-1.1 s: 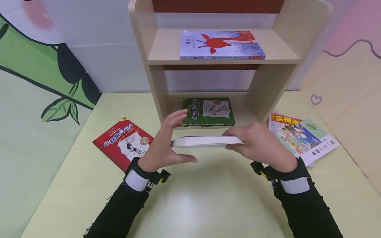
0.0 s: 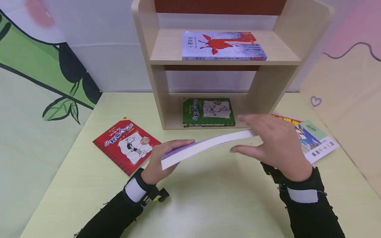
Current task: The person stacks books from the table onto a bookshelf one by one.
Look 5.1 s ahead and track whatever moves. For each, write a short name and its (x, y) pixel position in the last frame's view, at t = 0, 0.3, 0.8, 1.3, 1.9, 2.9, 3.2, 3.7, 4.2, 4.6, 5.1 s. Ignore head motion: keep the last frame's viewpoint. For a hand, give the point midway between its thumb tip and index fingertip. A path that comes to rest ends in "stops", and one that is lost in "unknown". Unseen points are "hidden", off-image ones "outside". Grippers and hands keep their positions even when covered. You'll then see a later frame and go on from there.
purple and white book with sky picture: (208, 144) (204, 133) (208, 134) (207, 117) (206, 105) (206, 109) stops
left hand: (183, 149) (176, 140) (181, 135) (182, 118) (183, 104) (184, 109) (185, 110) (185, 110) (178, 120) (150, 132) (89, 138)
right hand: (228, 134) (234, 125) (229, 132) (221, 117) (222, 104) (220, 109) (221, 109) (223, 108) (229, 111) (234, 117) (233, 118)

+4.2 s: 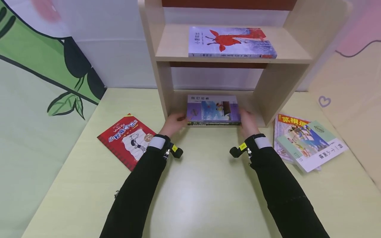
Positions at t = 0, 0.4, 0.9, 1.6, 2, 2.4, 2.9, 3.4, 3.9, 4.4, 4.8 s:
red Diary of a Wimpy Kid book: (131, 141) (131, 141) (131, 141) (133, 141) (131, 140) (130, 138) (144, 138) (194, 139) (218, 135) (217, 147) (225, 151)
left hand: (183, 118) (154, 129) (93, 134) (101, 136) (98, 129) (93, 124) (111, 120) (167, 121) (186, 119) (203, 143) (206, 152)
right hand: (235, 109) (240, 116) (239, 117) (238, 122) (238, 122) (240, 123) (228, 126) (201, 133) (219, 134) (224, 148) (222, 147)

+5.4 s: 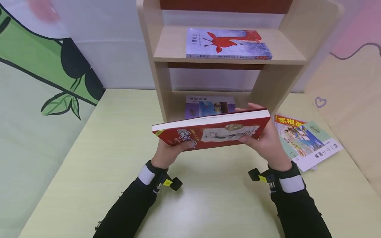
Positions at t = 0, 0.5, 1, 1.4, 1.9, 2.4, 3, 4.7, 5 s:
red Diary of a Wimpy Kid book: (213, 132) (209, 124) (209, 106) (209, 100) (210, 102) (210, 105) stops
left hand: (183, 134) (182, 125) (185, 106) (185, 95) (187, 98) (187, 103) (189, 107) (243, 129) (257, 138)
right hand: (237, 120) (225, 124) (221, 106) (222, 99) (224, 102) (224, 106) (224, 108) unknown

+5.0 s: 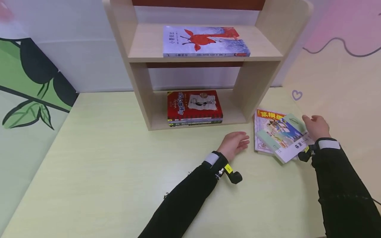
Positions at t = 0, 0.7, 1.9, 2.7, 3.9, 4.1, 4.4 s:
mint green and white book: (285, 137) (277, 140) (246, 125) (220, 126) (215, 92) (225, 78) (219, 50)
left hand: (241, 134) (248, 141) (212, 121) (217, 127) (182, 96) (168, 78) (165, 50)

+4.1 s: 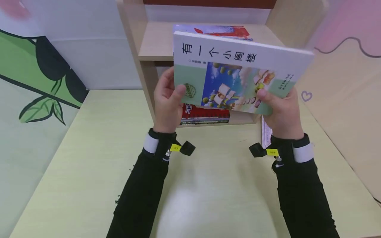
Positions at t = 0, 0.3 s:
mint green and white book: (237, 76) (231, 49)
left hand: (178, 77) (177, 49)
right hand: (253, 81) (255, 56)

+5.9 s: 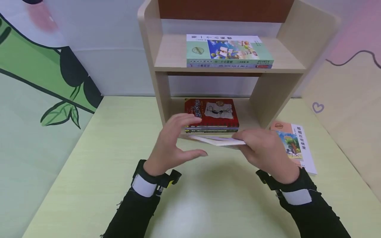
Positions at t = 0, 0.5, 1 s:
lilac cartoon book with orange and yellow title: (217, 140) (218, 164) (221, 134)
left hand: (197, 135) (211, 161) (194, 142)
right hand: (224, 143) (223, 158) (259, 122)

